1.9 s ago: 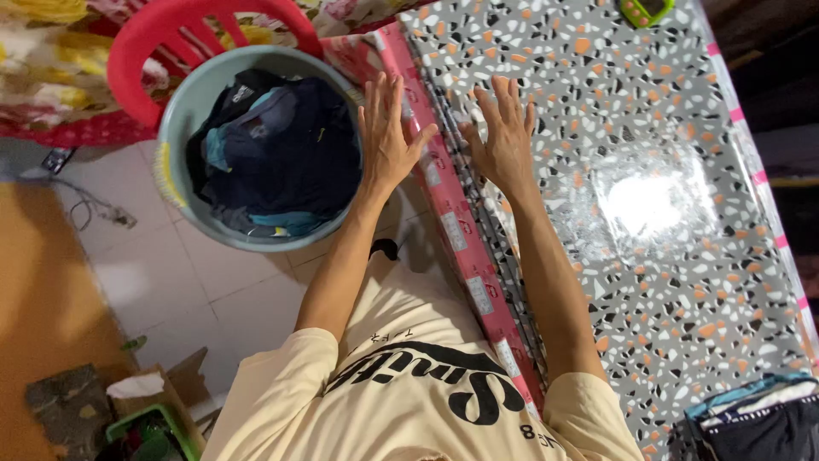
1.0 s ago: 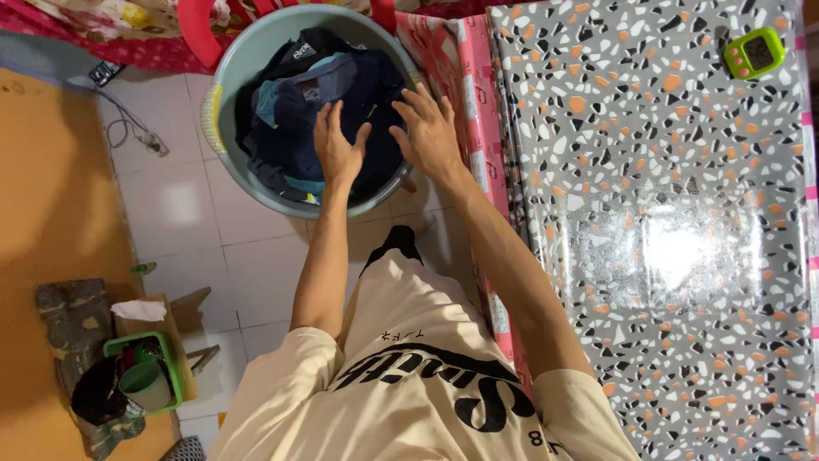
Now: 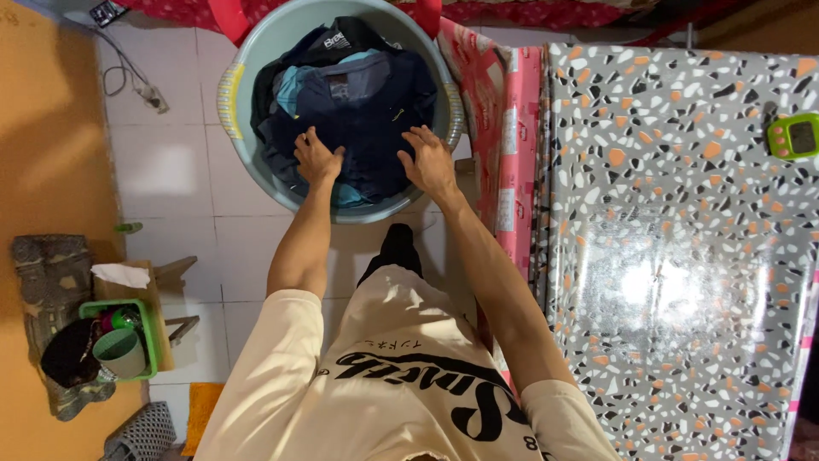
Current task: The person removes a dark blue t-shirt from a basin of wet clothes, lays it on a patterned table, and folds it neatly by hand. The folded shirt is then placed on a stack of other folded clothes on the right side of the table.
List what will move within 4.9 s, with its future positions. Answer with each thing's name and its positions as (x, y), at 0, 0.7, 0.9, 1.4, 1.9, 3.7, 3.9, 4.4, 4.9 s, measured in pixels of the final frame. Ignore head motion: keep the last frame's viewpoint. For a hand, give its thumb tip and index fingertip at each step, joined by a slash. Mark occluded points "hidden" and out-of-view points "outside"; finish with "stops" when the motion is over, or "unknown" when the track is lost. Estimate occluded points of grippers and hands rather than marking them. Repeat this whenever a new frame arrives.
navy t-shirt with yellow print: (358, 128) (358, 133) (359, 134) (365, 136) (432, 147) (746, 276) (778, 315) (772, 390) (694, 364)
left hand: (342, 149)/(312, 129) (341, 143)/(315, 149) (326, 145)/(316, 147) (338, 104)/(344, 104) (408, 71)/(424, 68) unknown
right hand: (397, 151)/(402, 134) (395, 168)/(400, 153) (394, 170)/(399, 155) (396, 167)/(399, 148) (420, 149)/(439, 121) (797, 259)/(771, 249) outside outside (788, 410)/(800, 408)

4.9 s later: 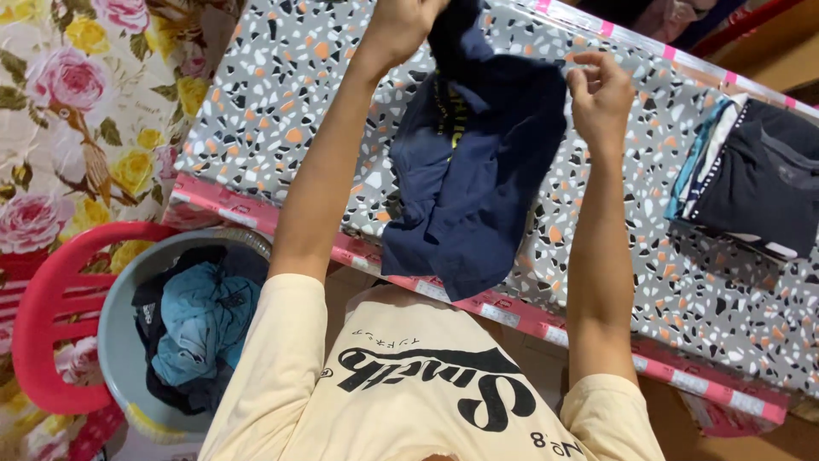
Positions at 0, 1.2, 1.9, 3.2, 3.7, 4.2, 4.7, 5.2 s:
navy t-shirt with yellow print: (471, 160) (471, 163) (481, 170) (498, 169) (498, 165) (524, 148) (576, 134) (553, 131)
right hand: (573, 72)/(572, 62) (528, 214)/(520, 209) (638, 225)/(637, 218) (540, 235)/(536, 227) (496, 222)/(492, 205) (672, 161)/(677, 157) (814, 128)/(808, 125) (691, 114)/(739, 86)

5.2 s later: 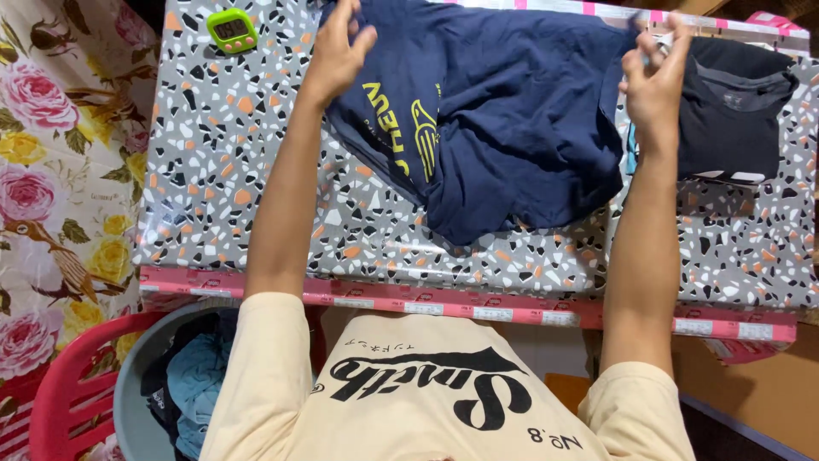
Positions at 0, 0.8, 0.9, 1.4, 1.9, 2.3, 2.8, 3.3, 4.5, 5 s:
navy t-shirt with yellow print: (493, 115) (482, 119) (481, 120) (472, 117) (472, 119) (466, 120) (456, 123) (457, 123) (459, 137) (468, 137)
left hand: (369, 35)/outside (397, 184)/(398, 176) (397, 179)/(397, 175) (296, 150)/(300, 142) (329, 165)/(320, 186) (344, 187)/(331, 185) (312, 158)/(311, 149) (355, 206)/(328, 193) (311, 181)/(309, 179) (330, 180)/(299, 144)
right hand: (629, 58)/(668, 18) (530, 225)/(531, 199) (542, 213)/(538, 197) (601, 203)/(593, 189) (582, 210)/(590, 198) (570, 214)/(572, 188) (533, 218)/(533, 189) (528, 209)/(532, 205) (601, 233)/(594, 225) (604, 210)/(614, 198)

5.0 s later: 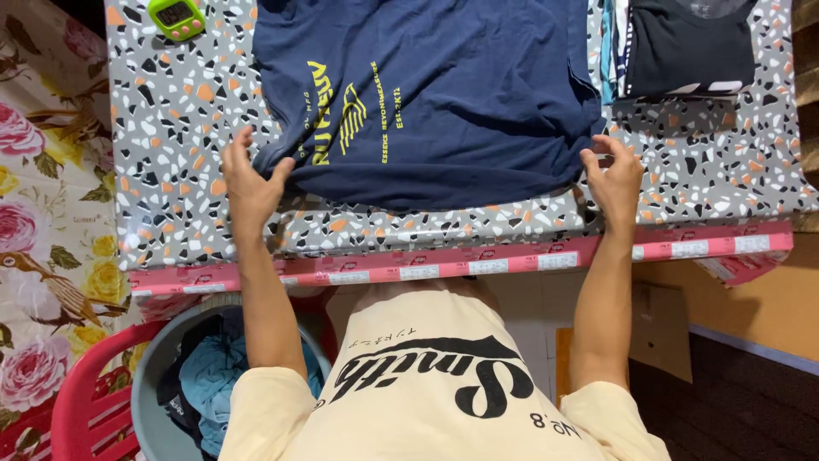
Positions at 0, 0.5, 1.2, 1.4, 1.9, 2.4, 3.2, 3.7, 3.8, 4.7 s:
navy t-shirt with yellow print: (429, 96) (423, 83) (427, 82) (428, 83) (425, 94) (427, 97) (428, 114) (414, 101) (415, 97) (431, 100)
left hand: (291, 164)/(251, 130) (315, 136)/(279, 107) (275, 143)/(258, 134) (282, 144)/(249, 130) (386, 218)/(386, 202) (355, 223)/(362, 210) (282, 115)/(251, 115) (230, 106)/(218, 114) (236, 114)/(219, 112) outside
right hand: (584, 153)/(592, 139) (580, 129)/(581, 121) (646, 146)/(658, 138) (643, 159)/(659, 139) (619, 175)/(620, 164) (645, 188)/(647, 172) (576, 119)/(585, 92) (536, 26)/(543, 2) (542, 13)/outside outside

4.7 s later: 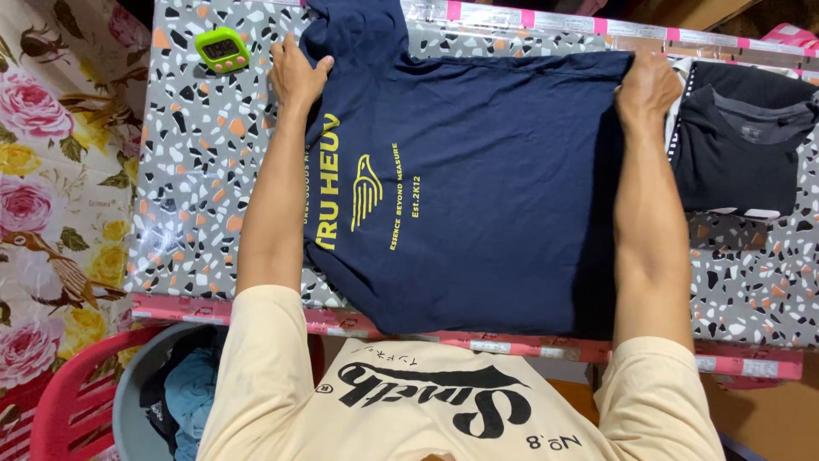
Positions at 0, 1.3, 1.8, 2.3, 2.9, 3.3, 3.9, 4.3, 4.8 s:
navy t-shirt with yellow print: (467, 186) (458, 177) (448, 197) (451, 210) (443, 226) (446, 219) (447, 218) (451, 213) (447, 221)
left hand: (326, 61)/(290, 37) (396, 182)/(370, 134) (325, 213)/(307, 175) (304, 237)/(295, 217) (296, 250)/(295, 244) (311, 263)/(306, 257) (387, 269)/(366, 242) (378, 262)/(376, 235) (327, 268)/(323, 255)
right hand: (638, 61)/(638, 74) (503, 188)/(521, 153) (542, 234)/(560, 205) (385, 318)/(361, 311) (366, 306)/(364, 303) (382, 288)/(368, 285) (382, 252)/(385, 256) (387, 246)/(396, 248) (391, 263)/(387, 249)

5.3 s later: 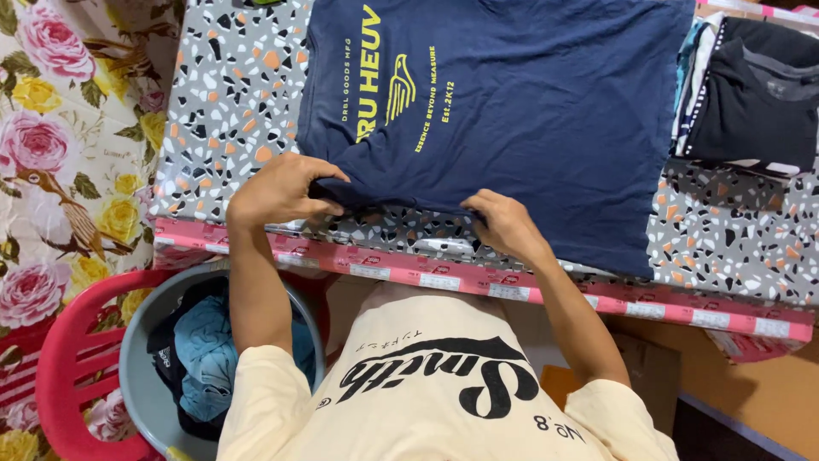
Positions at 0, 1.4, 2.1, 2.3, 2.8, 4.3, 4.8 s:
navy t-shirt with yellow print: (493, 118) (497, 88) (487, 109) (485, 122) (481, 130) (472, 123) (473, 121)
left hand: (336, 213)/(337, 189) (344, 158)/(305, 148) (285, 157)/(285, 155) (287, 186)/(281, 183) (292, 190)/(271, 188) (285, 198)/(271, 180) (278, 195)/(272, 181)
right hand: (477, 225)/(469, 211) (649, 183)/(672, 160) (657, 218)/(664, 191) (647, 241)/(650, 215) (641, 219)/(661, 188) (313, 108)/(308, 86) (339, 84)/(313, 43)

